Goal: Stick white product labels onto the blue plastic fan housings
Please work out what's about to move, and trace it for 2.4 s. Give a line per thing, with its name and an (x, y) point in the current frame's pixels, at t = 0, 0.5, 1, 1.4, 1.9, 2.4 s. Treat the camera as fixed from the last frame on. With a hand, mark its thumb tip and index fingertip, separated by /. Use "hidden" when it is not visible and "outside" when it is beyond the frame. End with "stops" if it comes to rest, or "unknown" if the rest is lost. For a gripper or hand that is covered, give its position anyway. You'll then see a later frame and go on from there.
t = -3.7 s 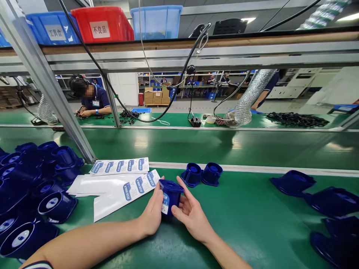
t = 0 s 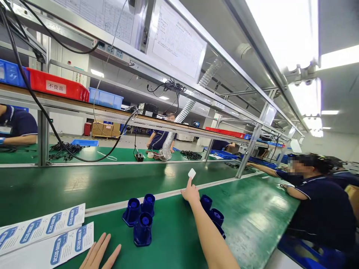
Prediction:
blue plastic fan housing: hidden (168, 199) (107, 245) (106, 257) (107, 254) (107, 264)
white and blue product label: (192, 173) (174, 177) (136, 200) (137, 199) (128, 207) (124, 208)
right hand: (183, 190)/(187, 185) (166, 203)/(173, 177) (115, 263)/(134, 215) (132, 232)/(141, 210) (114, 268)/(130, 217) outside/(126, 220)

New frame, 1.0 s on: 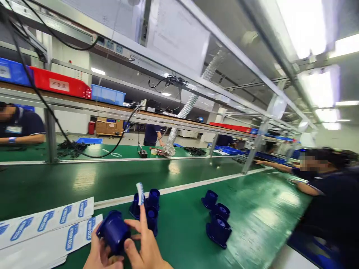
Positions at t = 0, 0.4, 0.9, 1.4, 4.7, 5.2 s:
blue plastic fan housing: (114, 232) (114, 244) (114, 240) (115, 249) (108, 231) (107, 231)
white and blue product label: (140, 194) (141, 193) (133, 200) (129, 201) hidden hidden
right hand: (122, 251)/(139, 207) (137, 223)/(145, 203) (122, 254)/(135, 209) (114, 257)/(132, 212) unknown

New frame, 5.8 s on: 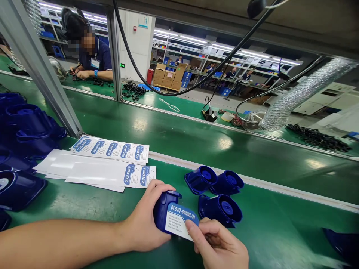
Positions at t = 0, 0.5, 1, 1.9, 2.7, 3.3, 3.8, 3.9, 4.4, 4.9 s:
blue plastic fan housing: (166, 211) (166, 212) (166, 211) (173, 226) (173, 225) (180, 199) (177, 206) (178, 207) (176, 214) (177, 217)
white and blue product label: (182, 221) (181, 221) (179, 220) (181, 231) (182, 231) (190, 197) (182, 208) (183, 209) (182, 218) (182, 223)
left hand: (170, 229)/(178, 194) (168, 231)/(177, 194) (169, 230)/(177, 194) (170, 239)/(185, 207) (174, 236)/(186, 206) (178, 229)/(170, 183) (173, 222)/(177, 189) (173, 222)/(178, 193) (178, 229)/(175, 206) (180, 235)/(174, 215)
right hand: (187, 220)/(194, 238) (186, 219)/(193, 237) (187, 219)/(193, 237) (167, 241)/(179, 200) (170, 228)/(179, 201) (175, 223)/(186, 191) (178, 222)/(182, 192) (177, 223)/(181, 194) (177, 231)/(180, 202) (179, 237)/(181, 207)

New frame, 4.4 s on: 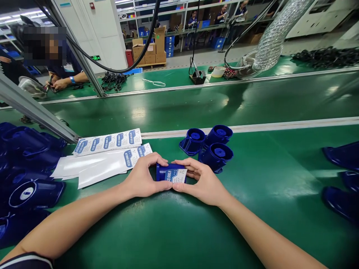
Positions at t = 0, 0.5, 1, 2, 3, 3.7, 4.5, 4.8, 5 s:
blue plastic fan housing: (171, 175) (171, 176) (170, 178) (170, 176) (170, 180) (171, 189) (169, 191) (169, 193) (169, 195)
white and blue product label: (176, 176) (175, 179) (176, 181) (175, 176) (175, 182) (173, 191) (172, 191) (172, 196) (172, 198)
left hand: (173, 185)/(168, 169) (175, 187)/(167, 175) (174, 189)/(172, 170) (177, 185)/(176, 168) (178, 184)/(178, 166) (168, 170)/(173, 168) (161, 176)/(173, 167) stops
right hand: (173, 186)/(174, 165) (175, 190)/(174, 169) (176, 193)/(175, 171) (177, 190)/(174, 170) (175, 195)/(174, 178) (171, 182)/(175, 183) (163, 196)/(162, 179) (165, 182)/(167, 186) (167, 180)/(168, 185)

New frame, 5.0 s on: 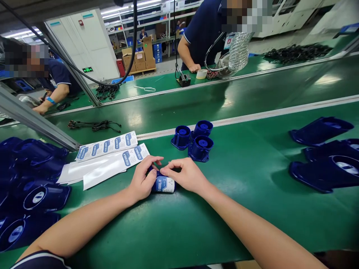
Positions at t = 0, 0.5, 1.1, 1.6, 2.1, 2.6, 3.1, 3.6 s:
blue plastic fan housing: (163, 182) (162, 182) (161, 169) (161, 174) (164, 173) (157, 170) (158, 173) (161, 173)
white and blue product label: (165, 185) (165, 184) (164, 175) (163, 181) (163, 177) (155, 174) (156, 176) (158, 174)
left hand: (156, 169)/(165, 160) (155, 169)/(162, 157) (171, 181)/(156, 157) (169, 188)/(156, 165) (169, 194)/(156, 156) (151, 161)/(150, 152) (158, 165)/(154, 148) (167, 183)/(155, 147)
right hand: (160, 171)/(162, 176) (156, 192)/(149, 176) (158, 171)/(163, 161) (166, 175)/(166, 159) (173, 189)/(169, 146) (162, 190)/(161, 149) (168, 181)/(159, 153) (172, 182)/(161, 152)

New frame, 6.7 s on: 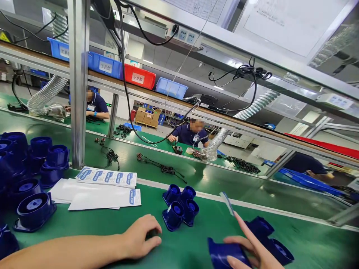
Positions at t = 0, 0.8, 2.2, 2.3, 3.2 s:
blue plastic fan housing: (227, 255) (155, 207) (156, 219) (156, 220) (152, 208)
white and blue product label: (227, 203) (182, 179) (177, 183) (175, 182) (165, 213)
left hand: (160, 244)/(161, 236) (151, 200)/(153, 202) (161, 247)/(156, 206) (161, 246)/(157, 207) (157, 227)/(152, 199)
right hand: (223, 247)/(227, 210) (177, 201)/(184, 187) (168, 209)/(179, 191) (164, 212)/(178, 190) (169, 210)/(173, 219)

